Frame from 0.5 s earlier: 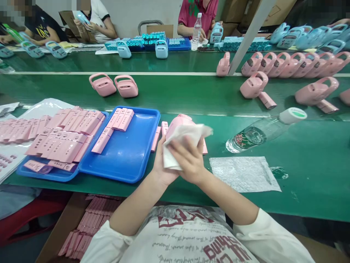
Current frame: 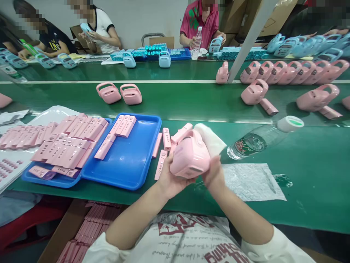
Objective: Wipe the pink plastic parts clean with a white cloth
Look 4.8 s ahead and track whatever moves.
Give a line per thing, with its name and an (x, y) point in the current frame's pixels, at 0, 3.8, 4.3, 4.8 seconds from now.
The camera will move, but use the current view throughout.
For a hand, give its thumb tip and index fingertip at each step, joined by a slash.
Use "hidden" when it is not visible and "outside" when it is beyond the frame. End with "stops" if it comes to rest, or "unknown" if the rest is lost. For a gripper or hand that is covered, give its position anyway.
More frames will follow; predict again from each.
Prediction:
white cloth: hidden (304, 106) (188, 144) hidden
pink toy speaker with handle: (190, 156) (204, 101) stops
pink toy speaker with handle: (131, 94) (166, 167) (171, 161) (180, 170)
left hand: (175, 152)/(192, 154) (169, 145)/(167, 138) (170, 140)/(168, 133) (186, 142)/(185, 134)

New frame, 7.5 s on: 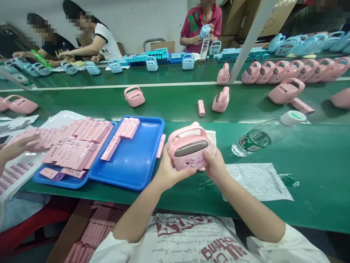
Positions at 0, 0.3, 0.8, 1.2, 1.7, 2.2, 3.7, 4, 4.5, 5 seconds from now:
white cloth: (211, 142) (195, 143) (196, 126) (211, 127) (172, 157) (192, 120) (215, 150) (209, 153) (210, 153) (215, 158)
pink toy speaker with handle: (189, 148) (184, 159) (185, 159) (175, 154) (180, 138) (182, 142) (186, 98) (172, 91) (180, 91) (180, 91)
pink toy microphone stick: (190, 127) (190, 127) (190, 127) (190, 127) (190, 127) (190, 127) (190, 127) (190, 127) (190, 127) (186, 102)
left hand: (191, 169)/(176, 138) (191, 165)/(180, 141) (182, 166)/(185, 161) (182, 164)/(165, 145) (174, 152)/(180, 151) (166, 137)/(183, 136) (184, 118)/(175, 105) (177, 103)/(166, 96) (184, 122)/(180, 113) (186, 108)/(183, 104)
right hand: (205, 149)/(197, 137) (195, 154)/(187, 151) (196, 130)/(193, 138) (218, 122)/(202, 126) (174, 174)/(160, 169) (199, 133)/(195, 113) (210, 144)/(210, 142) (205, 153)/(203, 145) (204, 151)/(201, 146) (204, 149)/(201, 147)

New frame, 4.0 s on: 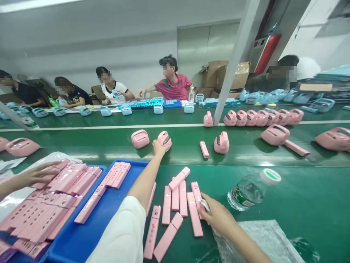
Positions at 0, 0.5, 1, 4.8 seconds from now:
white cloth: (207, 207) (207, 207) (213, 216) (259, 180)
pink toy speaker with handle: (164, 141) (171, 147) stops
pink toy speaker with handle: (140, 139) (140, 139) (140, 139) (151, 205)
pink toy microphone stick: (179, 178) (179, 178) (178, 149) (183, 167)
left hand: (170, 147)/(160, 141) (177, 169)/(173, 158) (179, 152)/(176, 148) (138, 189)/(139, 184)
right hand: (201, 208)/(199, 194) (200, 204)/(197, 196) (200, 202)/(197, 198) (263, 183)/(260, 179)

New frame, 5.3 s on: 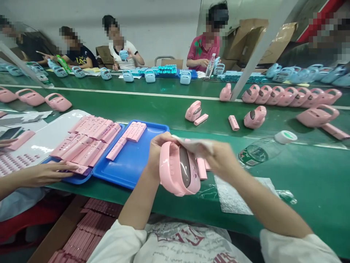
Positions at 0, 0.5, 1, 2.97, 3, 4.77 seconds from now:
white cloth: (194, 145) (183, 165) (201, 155) (185, 153) (185, 153) (211, 140)
pink toy speaker with handle: (179, 169) (171, 156) (183, 172) (194, 131) (194, 130) hidden
left hand: (179, 146)/(172, 141) (180, 135)/(173, 137) (194, 147)/(183, 143) unknown
right hand: (203, 144)/(193, 144) (186, 195)/(178, 159) (201, 185)/(179, 146) (192, 167)/(180, 163) (192, 167)/(180, 163) (221, 132)/(214, 135)

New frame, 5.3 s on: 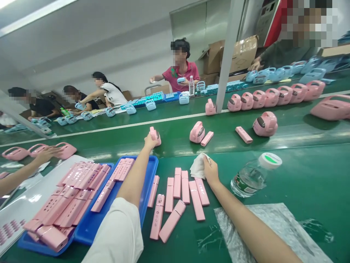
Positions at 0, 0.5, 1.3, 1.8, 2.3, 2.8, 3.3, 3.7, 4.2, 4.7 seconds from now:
white cloth: (198, 167) (197, 168) (198, 169) (206, 163) (208, 169) (152, 205) (165, 173) (202, 154) (197, 164) (159, 191)
pink toy microphone stick: (177, 183) (177, 184) (164, 144) stops
pink toy microphone stick: (128, 169) (128, 169) (123, 171) (133, 175) (137, 202) (134, 177) (157, 194) (162, 186) (168, 190) (154, 184)
right hand: (203, 155)/(201, 162) (201, 157)/(201, 165) (200, 159)/(200, 164) (205, 158)/(206, 156) (204, 172)/(208, 165) (162, 213)/(145, 200) (164, 207)/(152, 188) (214, 155)/(206, 144) (198, 184)/(189, 166) (181, 207)/(163, 198)

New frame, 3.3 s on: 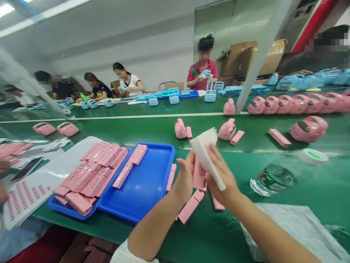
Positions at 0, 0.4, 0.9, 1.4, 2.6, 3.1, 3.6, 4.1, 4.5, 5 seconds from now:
white cloth: (208, 152) (239, 142) (238, 149) (204, 166) (211, 150) (221, 152) (220, 153) (212, 141) (209, 140) (223, 146)
pink toy microphone stick: (199, 169) (205, 163) (209, 167) (196, 160) (202, 171) (199, 182) (199, 182) (199, 182) (199, 182) hidden
pink toy microphone stick: (141, 154) (141, 154) (141, 154) (141, 154) (141, 154) (141, 154) (147, 156) (170, 158) (198, 161) (202, 158)
left hand: (175, 156)/(211, 153) (177, 147)/(211, 155) (208, 159)/(214, 161) (194, 148)/(205, 160) (201, 152)/(210, 160) (192, 164)/(185, 159) (154, 155)/(151, 154) unknown
right hand: (203, 183)/(198, 162) (257, 143)/(243, 134) (241, 166)/(225, 151) (228, 182)/(212, 171) (215, 164)/(206, 149) (231, 147)/(223, 155) (232, 138)/(224, 141) (215, 160)/(205, 147) (203, 162)/(199, 143) (231, 142)/(221, 138)

